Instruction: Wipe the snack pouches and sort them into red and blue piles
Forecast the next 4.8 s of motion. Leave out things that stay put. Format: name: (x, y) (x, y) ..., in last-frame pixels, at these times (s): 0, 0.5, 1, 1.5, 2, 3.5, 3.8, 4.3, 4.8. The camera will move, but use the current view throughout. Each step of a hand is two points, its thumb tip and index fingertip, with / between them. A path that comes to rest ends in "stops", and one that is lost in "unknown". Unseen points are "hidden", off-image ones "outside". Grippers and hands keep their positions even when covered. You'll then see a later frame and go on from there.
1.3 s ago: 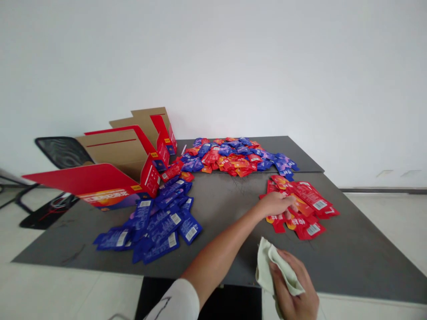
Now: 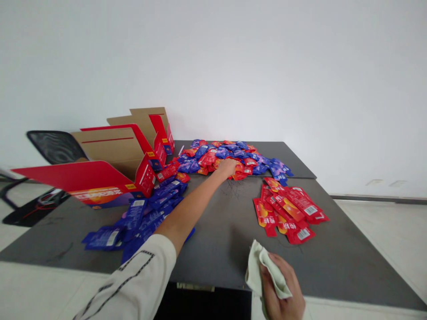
pale green cloth: (264, 271) (264, 268) (264, 268) (264, 267) (265, 263) (214, 224) (207, 237) (218, 206) (216, 209)
red snack pouch: (238, 175) (239, 174) (247, 192) (211, 240) (215, 237) (217, 243) (218, 237) stops
left hand: (238, 171)/(236, 165) (240, 170)/(238, 164) (243, 175)/(240, 187) (208, 232)/(205, 214) (225, 292)/(226, 261) (215, 284)/(219, 272) stops
right hand: (264, 270)/(267, 259) (264, 268)/(267, 257) (264, 265)/(268, 255) (263, 261)/(269, 250) (262, 260)/(269, 248) (215, 227)/(209, 214) (212, 237)/(204, 222) (218, 211)/(215, 198) (218, 212)/(215, 202)

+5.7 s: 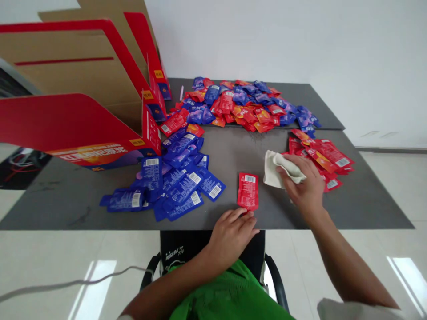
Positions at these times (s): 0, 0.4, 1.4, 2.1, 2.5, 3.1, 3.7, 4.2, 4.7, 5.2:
pale green cloth: (280, 169) (289, 181) (307, 206) (264, 216) (258, 176) (258, 183) (261, 187) (262, 219) (286, 172) (305, 216)
red snack pouch: (248, 192) (253, 194) (265, 204) (260, 196) (259, 205) (260, 206) (259, 207) (260, 199) (261, 205) (262, 205)
left hand: (258, 228)/(257, 222) (256, 185)/(249, 170) (257, 221)/(266, 220) (260, 239)/(263, 232) (257, 236)/(262, 228) (258, 235)/(263, 229) (257, 235)/(262, 229) (259, 235)/(261, 233) (266, 233)/(266, 225) (265, 198)/(257, 180)

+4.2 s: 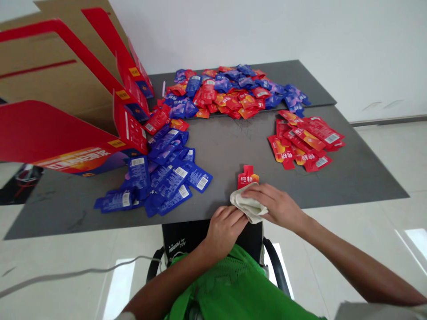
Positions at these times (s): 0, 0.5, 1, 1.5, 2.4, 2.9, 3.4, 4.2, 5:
pale green cloth: (248, 204) (270, 155) (293, 197) (293, 195) (292, 195) (292, 194) (291, 197) (289, 200) (290, 200)
red snack pouch: (248, 185) (249, 190) (251, 191) (244, 190) (155, 145) (165, 142) (183, 135) (285, 140) (271, 144)
left hand: (248, 219)/(250, 217) (254, 217)/(254, 210) (254, 184)/(244, 166) (248, 171)/(241, 179) (158, 147)/(158, 141) (165, 135)/(170, 138) (191, 141)/(196, 143) (288, 151)/(288, 158) (289, 162)/(281, 168)
right hand: (256, 204)/(242, 193) (268, 157)/(269, 142) (291, 193)/(295, 184) (290, 191)/(295, 182) (288, 191)/(294, 180) (288, 191)/(292, 180) (288, 192)/(290, 181) (288, 195)/(288, 184) (288, 194)/(288, 185)

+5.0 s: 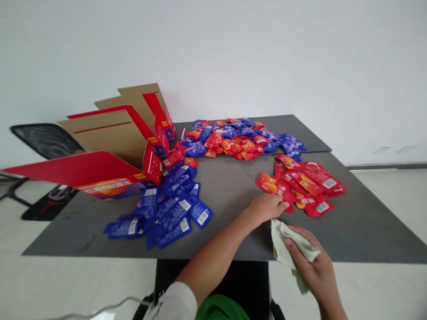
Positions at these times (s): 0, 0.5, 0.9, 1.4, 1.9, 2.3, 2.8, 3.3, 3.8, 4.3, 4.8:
pale green cloth: (290, 248) (289, 246) (289, 246) (288, 244) (289, 244) (290, 243) (291, 243) (291, 242) (290, 242) (239, 231) (231, 192)
red snack pouch: hidden hidden hidden (258, 147) (257, 144) (255, 142) (242, 207) (233, 216) (232, 220) (231, 213) (233, 221)
red and orange snack pouch: (249, 156) (249, 156) hidden hidden hidden (244, 159) (240, 160) stops
left hand: (288, 204)/(282, 210) (290, 206)/(281, 211) (264, 154)/(260, 150) (261, 152)/(257, 146) (262, 149)/(257, 144) (247, 140)/(249, 133) (239, 212)/(241, 204) (233, 235)/(236, 221) (238, 261)/(239, 242) stops
right hand: (287, 240)/(288, 230) (287, 241)/(287, 229) (287, 241)/(287, 230) (287, 241)/(286, 230) (287, 240)/(286, 229) (288, 239)/(288, 228) (287, 237)/(290, 225) (286, 237)/(290, 224) (285, 236)/(290, 224) (243, 231)/(236, 218) (234, 197)/(228, 186)

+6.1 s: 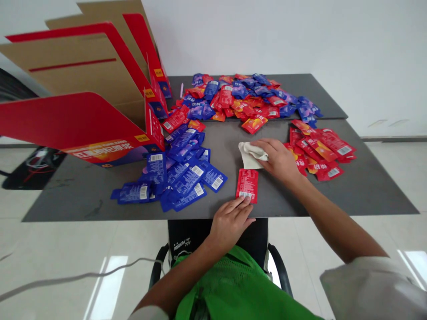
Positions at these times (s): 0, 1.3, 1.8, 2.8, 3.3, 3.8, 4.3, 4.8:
pale green cloth: (252, 155) (257, 167) (249, 156) (246, 200) (270, 160) (249, 170) (293, 195) (291, 204)
left hand: (255, 218)/(253, 207) (255, 218)/(253, 208) (255, 218)/(253, 207) (254, 218)/(249, 213) (254, 218)/(253, 208) (254, 218)/(254, 208) (255, 174)/(249, 163) (260, 170)/(258, 164)
right hand: (254, 159)/(249, 147) (258, 171)/(252, 156) (252, 161)/(247, 149) (253, 200)/(241, 188) (269, 164)/(267, 146) (252, 173)/(246, 161) (291, 193)/(296, 181) (290, 199)/(293, 190)

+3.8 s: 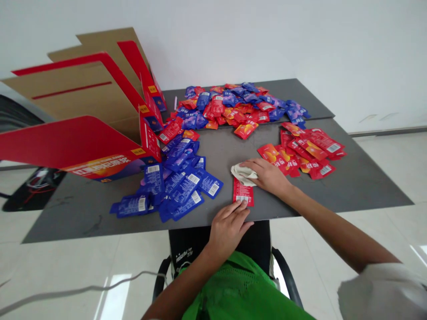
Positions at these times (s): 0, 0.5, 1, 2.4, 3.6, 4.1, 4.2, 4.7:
pale green cloth: (244, 174) (286, 196) (287, 204) (254, 166) (247, 171) (246, 202) (246, 183) (244, 207)
left hand: (253, 222)/(252, 212) (249, 178)/(243, 167) (254, 173)/(252, 168) (248, 224)/(253, 218) stops
right hand: (247, 177)/(240, 166) (285, 194)/(287, 182) (285, 200)/(287, 191) (257, 170)/(251, 159) (251, 173)/(246, 162) (251, 205)/(239, 195) (249, 186)/(242, 175) (253, 207)/(241, 195)

